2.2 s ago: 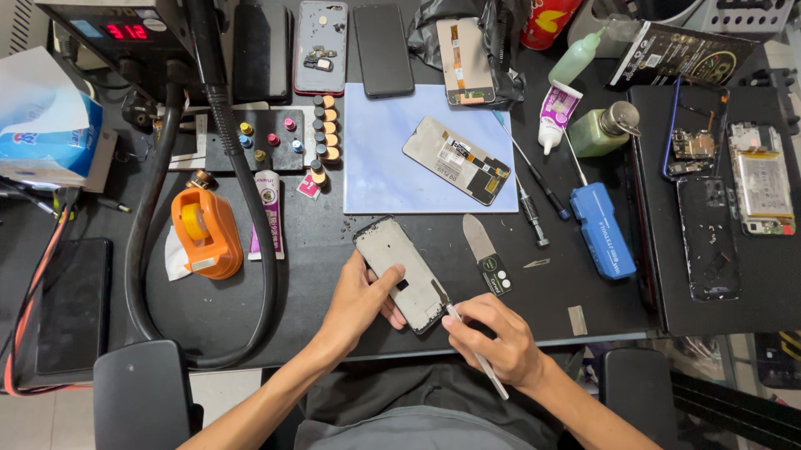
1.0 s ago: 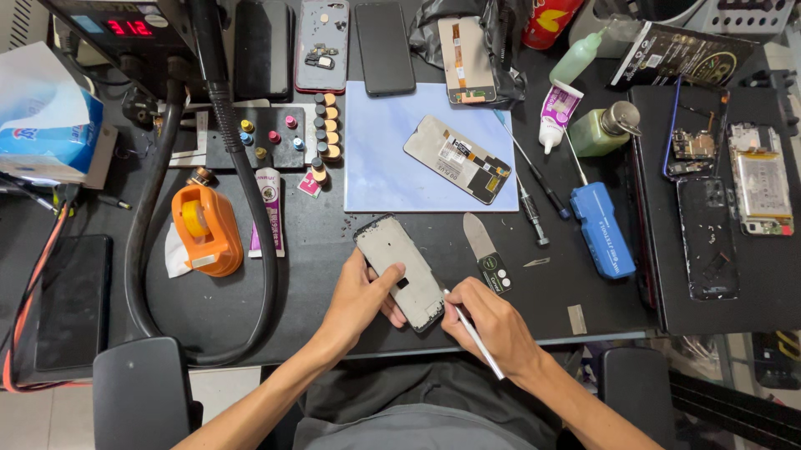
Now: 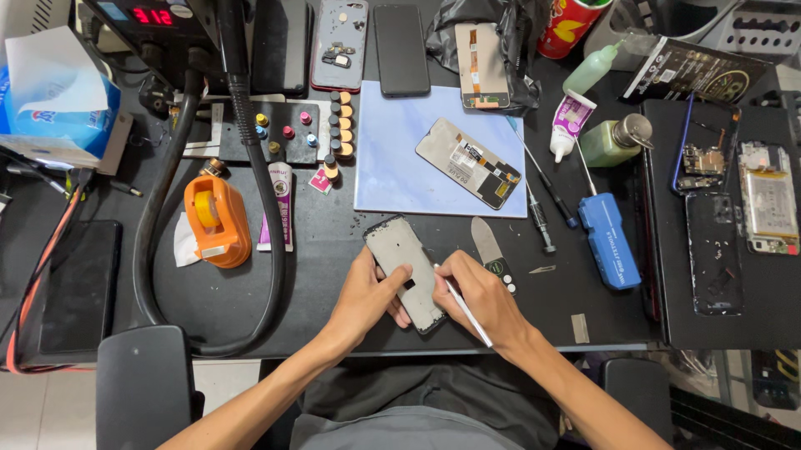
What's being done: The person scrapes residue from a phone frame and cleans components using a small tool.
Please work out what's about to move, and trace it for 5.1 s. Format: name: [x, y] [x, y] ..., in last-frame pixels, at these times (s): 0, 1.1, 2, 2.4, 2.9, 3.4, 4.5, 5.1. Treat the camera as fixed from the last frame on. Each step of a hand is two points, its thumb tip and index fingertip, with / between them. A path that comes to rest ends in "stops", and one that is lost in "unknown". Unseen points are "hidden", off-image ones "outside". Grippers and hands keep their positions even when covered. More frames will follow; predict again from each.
gray phone frame: [405, 275] [404, 274] [405, 274] [406, 275] [428, 283] [420, 289] [416, 302] [406, 295]
silver craft knife: [463, 306] [465, 307] [458, 300] [471, 302] [491, 283] [479, 289] [500, 263] [470, 324]
left hand: [408, 266]/[404, 254] [408, 264]/[404, 254] [410, 265]/[405, 253] [408, 266]/[402, 254] [434, 288]/[429, 266] [434, 283]/[421, 255] [425, 286]/[421, 222] [412, 265]/[409, 215]
right hand: [438, 284]/[446, 274] [438, 284]/[448, 276] [435, 278]/[441, 268] [446, 273]/[452, 265] [448, 268]/[448, 258] [450, 270]/[453, 265] [474, 241]/[483, 245] [445, 300]/[455, 289]

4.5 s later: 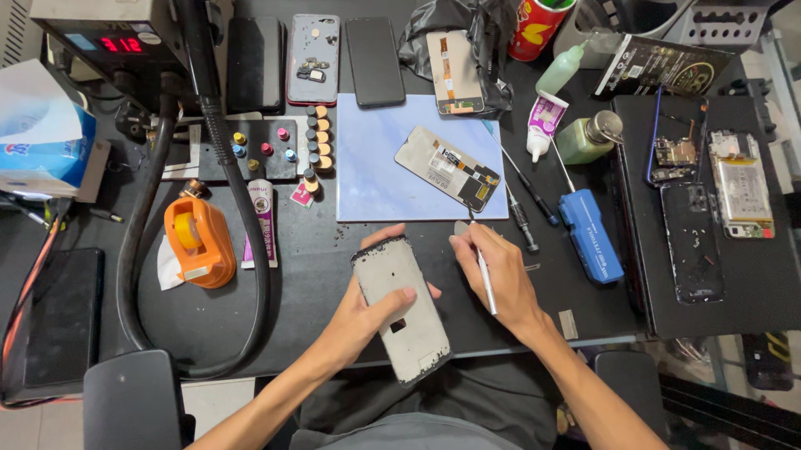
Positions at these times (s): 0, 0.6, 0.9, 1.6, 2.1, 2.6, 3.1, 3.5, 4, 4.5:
gray phone frame: [400, 309] [391, 302] [391, 302] [384, 305] [386, 306] [388, 307] [397, 298] [412, 291] [421, 291] [425, 296]
silver craft knife: [482, 264] [455, 327] [452, 327] [454, 319] [453, 319] [457, 327] [490, 289] [467, 295] [466, 295] [484, 308]
left hand: [409, 293]/[401, 229] [395, 273]/[389, 223] [398, 276]/[388, 226] [376, 283]/[382, 227] [378, 283]/[385, 228] [382, 285]/[389, 231] [393, 273]/[391, 233] [377, 293]/[398, 243] [399, 301]/[413, 269] [399, 309]/[421, 274]
right hand: [455, 244]/[465, 247] [429, 304]/[438, 293] [428, 303]/[438, 294] [436, 298]/[440, 289] [437, 303]/[432, 280] [441, 305]/[430, 275] [465, 260]/[463, 265] [444, 278]/[451, 262] [441, 284]/[449, 268] [456, 291]/[463, 278]

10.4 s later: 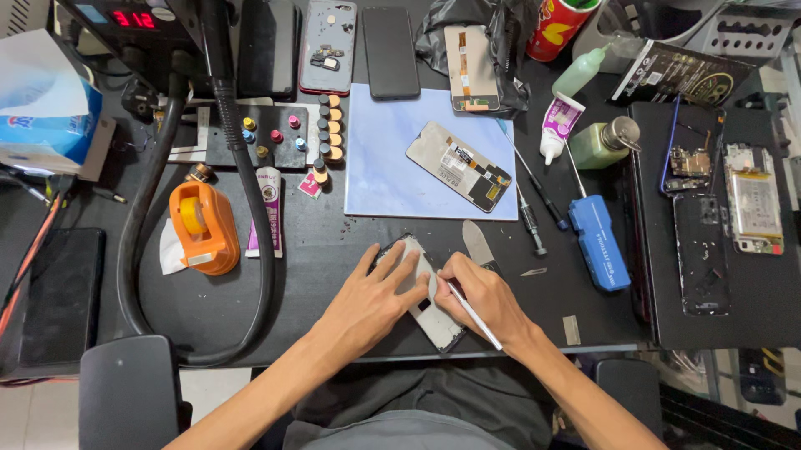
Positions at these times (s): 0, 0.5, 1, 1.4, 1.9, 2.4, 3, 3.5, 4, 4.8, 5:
silver craft knife: [471, 312] [471, 311] [465, 310] [462, 306] [462, 306] [459, 303] [463, 300] [460, 295] [456, 288] [468, 304] [462, 296]
right hand: [438, 285]/[449, 279] [438, 282]/[449, 277] [434, 280]/[448, 276] [433, 277]/[444, 271] [433, 277]/[445, 271] [429, 275]/[442, 267] [432, 274]/[444, 266] [430, 270]/[441, 261] [427, 266]/[438, 257] [437, 280]/[448, 272] [431, 273]/[443, 264]

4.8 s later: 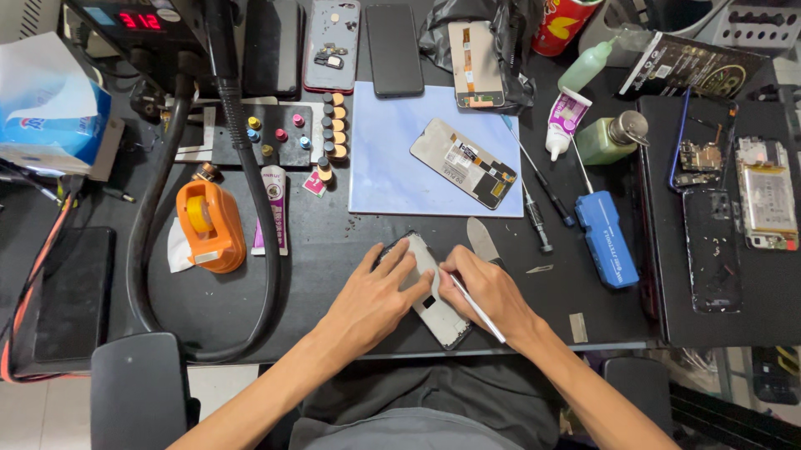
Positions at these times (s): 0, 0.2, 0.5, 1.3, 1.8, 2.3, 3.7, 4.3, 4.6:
gray phone frame: [427, 290] [429, 291] [428, 291] [428, 291] [429, 291] [428, 292] [444, 300] [448, 307] [447, 309]
silver craft knife: [472, 304] [466, 296] [461, 290] [465, 295] [460, 286] [463, 287] [480, 273] [490, 270] [506, 258]
left hand: [404, 301]/[430, 273] [405, 300]/[429, 272] [404, 302]/[427, 275] [401, 301]/[429, 274] [403, 302]/[427, 275] [401, 304]/[425, 277] [419, 315]/[449, 287] [422, 316]/[451, 290] [423, 320]/[451, 294]
right hand: [441, 279]/[452, 271] [435, 272]/[447, 264] [432, 266]/[441, 257] [435, 272]/[446, 262] [432, 266]/[441, 256] [434, 266]/[442, 257] [455, 256]/[460, 250] [462, 257]/[470, 254] [475, 245]/[478, 251]

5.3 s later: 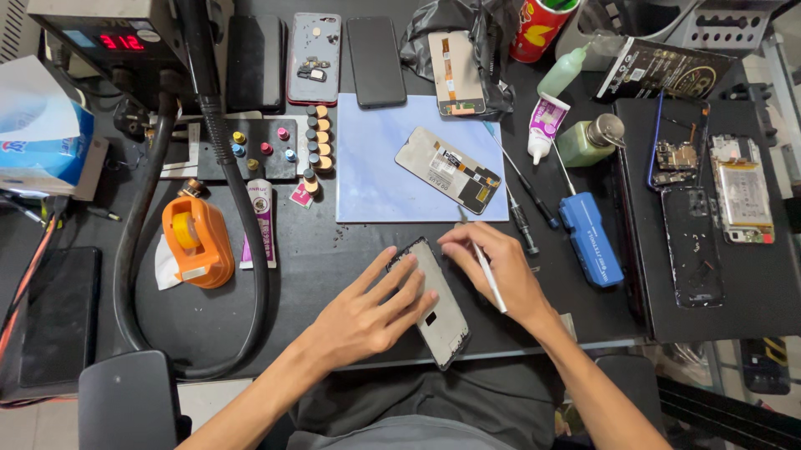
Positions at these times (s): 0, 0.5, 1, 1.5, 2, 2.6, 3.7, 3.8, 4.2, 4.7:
gray phone frame: [429, 304] [427, 307] [431, 314] [431, 312] [431, 309] [431, 310] [432, 321] stops
silver craft knife: [483, 262] [468, 274] [470, 279] [465, 274] [495, 258] [478, 256] [457, 275] [464, 268] [491, 257] [473, 265]
left hand: [404, 315]/[432, 288] [404, 318]/[431, 294] [404, 325]/[433, 300] [402, 321]/[431, 296] [401, 317]/[431, 294] [399, 316]/[432, 293] [403, 327]/[433, 306] stops
right hand: [448, 250]/[447, 239] [438, 264]/[441, 255] [444, 268]/[447, 260] [441, 269]/[448, 258] [460, 249]/[468, 253] [451, 244]/[448, 229] [439, 259]/[446, 249] [447, 254]/[453, 247] [468, 234]/[478, 234] [436, 260]/[435, 251]

